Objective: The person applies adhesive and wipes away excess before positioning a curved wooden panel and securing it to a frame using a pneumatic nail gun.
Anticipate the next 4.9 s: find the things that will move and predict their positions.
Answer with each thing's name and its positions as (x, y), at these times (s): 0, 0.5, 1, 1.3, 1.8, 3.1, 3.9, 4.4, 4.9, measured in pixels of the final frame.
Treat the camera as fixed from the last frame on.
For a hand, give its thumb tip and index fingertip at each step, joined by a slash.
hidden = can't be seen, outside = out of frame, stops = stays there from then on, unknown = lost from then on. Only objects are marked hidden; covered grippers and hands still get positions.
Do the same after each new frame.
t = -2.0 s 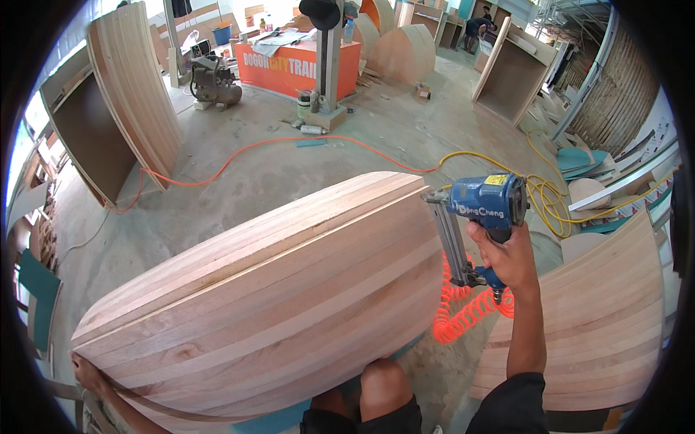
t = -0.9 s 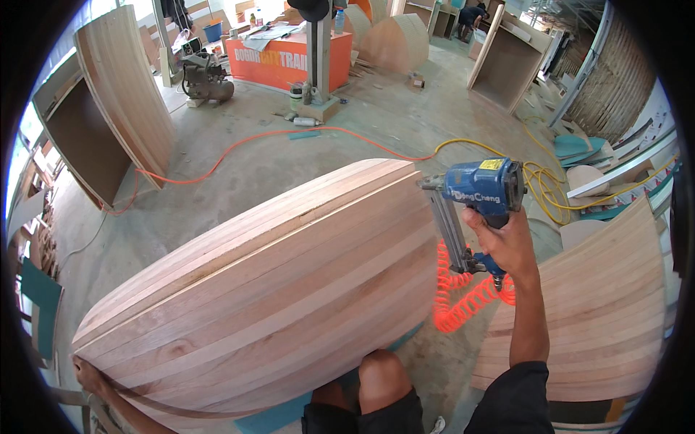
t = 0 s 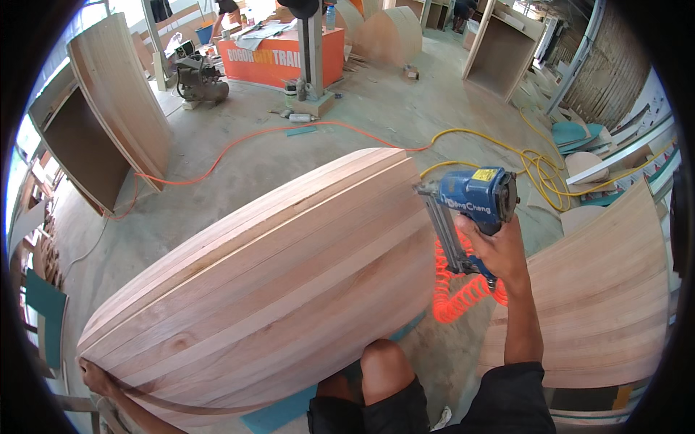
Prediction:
blue pneumatic nail gun: (474, 203) (474, 193) (392, 202) (443, 222) (449, 233) hidden (97, 389) stops
orange coiled air hose: (458, 299) (445, 311) (424, 361) (410, 345) (400, 338) outside outside outside outside
left hand: (78, 356)/(80, 359) (87, 367)/(85, 361) (85, 343)/(94, 337) (77, 335)/(89, 321) (78, 340)/(91, 330) (77, 336)/(90, 324) (81, 342)/(90, 329) (96, 354)/(99, 334) (125, 374)/(133, 366)
right hand: (460, 219)/(464, 210) (458, 212)/(464, 216) (404, 252)/(421, 229) (450, 267)/(458, 257) (447, 271)/(460, 281) outside (102, 394)/(108, 391) stops

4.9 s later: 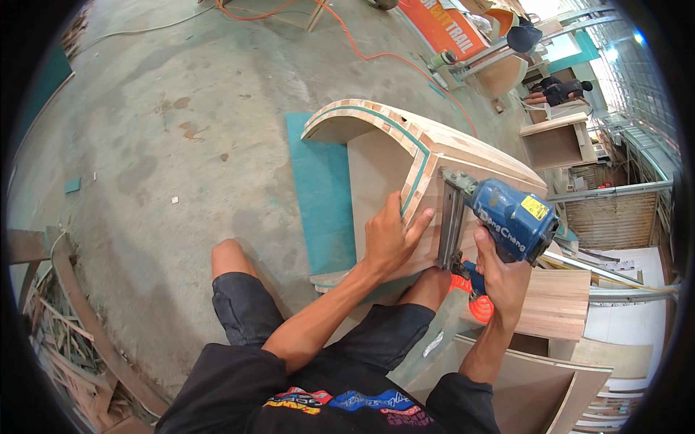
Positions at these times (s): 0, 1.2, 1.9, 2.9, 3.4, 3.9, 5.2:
blue pneumatic nail gun: (504, 221) (500, 223) (500, 223) (500, 230) (493, 241) (487, 238) (472, 252)
orange coiled air hose: (476, 303) (482, 306) (485, 309) (484, 316) (473, 324) (469, 319) (481, 326)
left hand: (430, 211)/(406, 202) (422, 205)/(403, 200) (418, 204)/(401, 198) (418, 203)/(402, 197) (418, 201)/(402, 199) stops
right hand: (479, 231)/(482, 227) (485, 229)/(486, 228) (484, 231)/(486, 223) (484, 234)/(485, 228) (477, 246)/(481, 238) (468, 245)/(474, 235) (457, 258)/(462, 246)

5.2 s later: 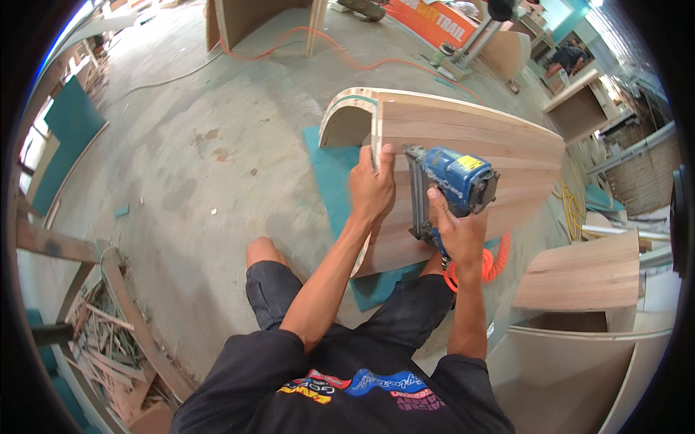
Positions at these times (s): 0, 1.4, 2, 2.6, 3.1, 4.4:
blue pneumatic nail gun: (452, 184) (461, 172) (463, 172) (465, 216) (421, 235) (461, 167)
orange coiled air hose: (486, 267) (430, 269) (441, 279) (430, 290) (418, 286) (464, 260)
left hand: (391, 149)/(382, 157) (349, 278)/(335, 270) (380, 232)/(357, 217) (382, 215)/(370, 196) (389, 217)/(377, 200) (380, 218)/(370, 200)
right hand: (433, 191)/(443, 183) (444, 180)/(452, 185) (448, 182)/(458, 185) (448, 226)/(456, 221) (423, 253)/(427, 227) (460, 194)/(477, 165)

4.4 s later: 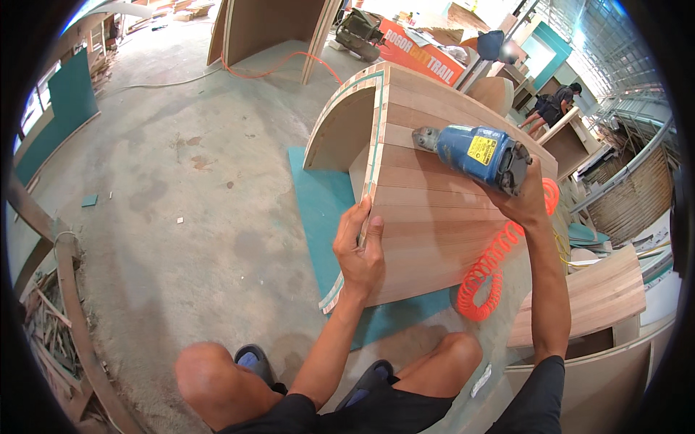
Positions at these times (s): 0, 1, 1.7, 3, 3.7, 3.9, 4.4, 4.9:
blue pneumatic nail gun: (476, 154) (470, 165) (471, 189) (463, 210) (460, 223) (458, 228) (457, 231) (461, 235)
orange coiled air hose: (486, 269) (495, 262) (489, 274) (478, 285) (477, 288) (476, 292) (473, 294) (462, 296)
right hand: (476, 187)/(493, 150) (482, 193)/(493, 173) (476, 208)/(488, 192) (467, 229)/(471, 201) (467, 239)/(469, 208) (467, 242)/(467, 211) (462, 248)/(465, 215) (464, 254)/(466, 223)

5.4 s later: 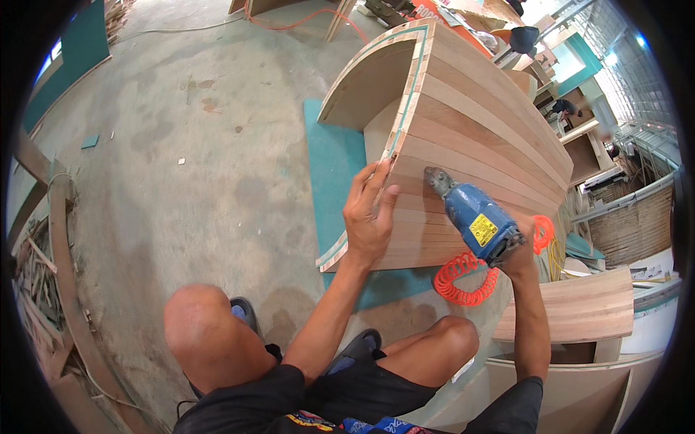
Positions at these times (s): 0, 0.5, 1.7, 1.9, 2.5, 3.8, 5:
blue pneumatic nail gun: (477, 219) (472, 217) (465, 236) (473, 229) (462, 227) (469, 235) (470, 236)
orange coiled air hose: (466, 278) (470, 280) (453, 278) (468, 280) (475, 286) (497, 289) (499, 284)
left hand: (395, 188)/(387, 160) (393, 187)/(385, 164) (392, 188)/(387, 166) (390, 186)/(385, 168) (385, 184)/(379, 166) (410, 131)/(395, 95) (410, 110)/(405, 122)
right hand: (473, 239)/(482, 205) (470, 240)/(480, 208) (464, 247)/(474, 217) (472, 240)/(482, 212) (466, 237)/(475, 212) (453, 253)/(462, 250) (453, 247)/(466, 237)

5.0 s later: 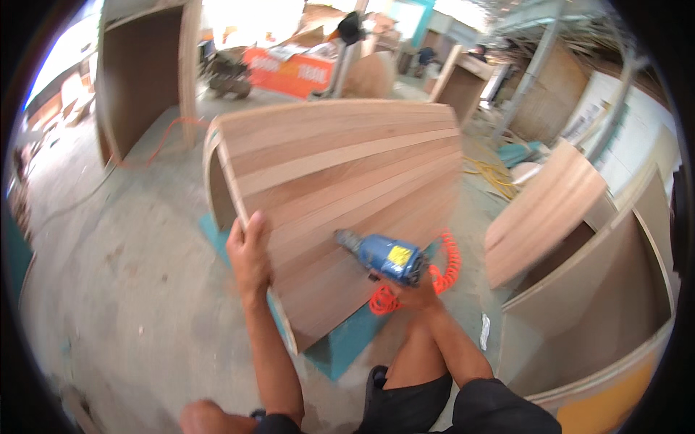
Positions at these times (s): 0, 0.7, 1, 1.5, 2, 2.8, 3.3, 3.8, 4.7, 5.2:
blue pneumatic nail gun: (387, 258) (350, 282) (346, 280) (349, 273) (352, 274) (432, 276) (465, 302) (434, 269) (420, 265) (421, 267)
orange coiled air hose: (440, 277) (433, 287) (429, 286) (424, 292) (429, 289) (408, 327) (472, 331) (465, 274) (449, 254) (444, 252)
left hand: (258, 211)/(264, 218) (243, 228)/(270, 232) (277, 258)/(274, 245) (277, 257)/(272, 242) (277, 255)/(274, 241) (304, 238)/(283, 230) (297, 241)/(278, 241) (220, 257)/(203, 252) unknown
right hand: (379, 277)/(384, 261) (359, 300)/(369, 291) (353, 299)/(364, 290) (355, 296)/(367, 289) (359, 310)/(367, 287) (423, 289)/(428, 278) (469, 319)/(475, 303) (434, 281)/(439, 277) (429, 274)/(430, 272) (432, 277)/(431, 275)

